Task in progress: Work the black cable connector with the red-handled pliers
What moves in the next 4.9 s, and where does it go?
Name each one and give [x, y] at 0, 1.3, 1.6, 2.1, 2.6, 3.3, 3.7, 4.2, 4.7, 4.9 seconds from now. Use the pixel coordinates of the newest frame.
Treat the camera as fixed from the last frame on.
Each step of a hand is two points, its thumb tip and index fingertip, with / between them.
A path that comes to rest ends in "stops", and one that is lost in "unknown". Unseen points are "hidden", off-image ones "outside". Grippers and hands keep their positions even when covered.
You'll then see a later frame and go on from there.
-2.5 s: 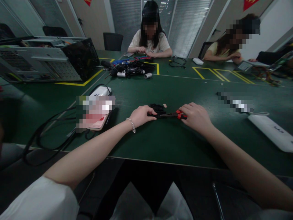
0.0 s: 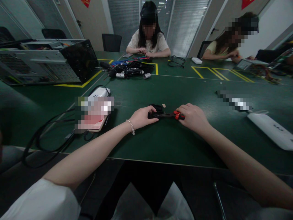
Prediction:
red-handled pliers: [175, 115] [176, 114] [177, 113] [182, 112] [183, 109] [178, 97] [180, 99] [181, 97] [176, 102] [175, 104]
left hand: [158, 120]/[156, 113] [157, 118]/[156, 112] [157, 118]/[156, 112] [156, 117]/[155, 111] [156, 117]/[154, 111] [154, 114]/[152, 108] [155, 115]/[153, 108] [154, 114]/[152, 107] [155, 119]/[151, 112] [155, 121]/[151, 112]
right hand: [179, 117]/[177, 112] [180, 117]/[177, 112] [181, 116]/[179, 112] [186, 115]/[182, 110] [187, 112]/[184, 108] [177, 101]/[175, 97] [177, 101]/[173, 102] [178, 102]/[176, 96] [177, 106]/[175, 100] [176, 108]/[174, 100]

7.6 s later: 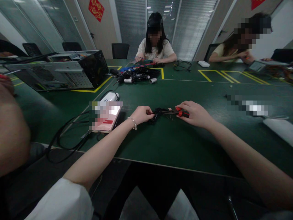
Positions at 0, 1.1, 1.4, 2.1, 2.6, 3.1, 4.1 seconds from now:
red-handled pliers: [178, 112] [173, 115] [176, 113] [173, 115] stops
right hand: [180, 117]/[176, 109] [175, 119]/[173, 112] [177, 117]/[176, 110] [175, 119]/[174, 113] [175, 120]/[174, 114] stops

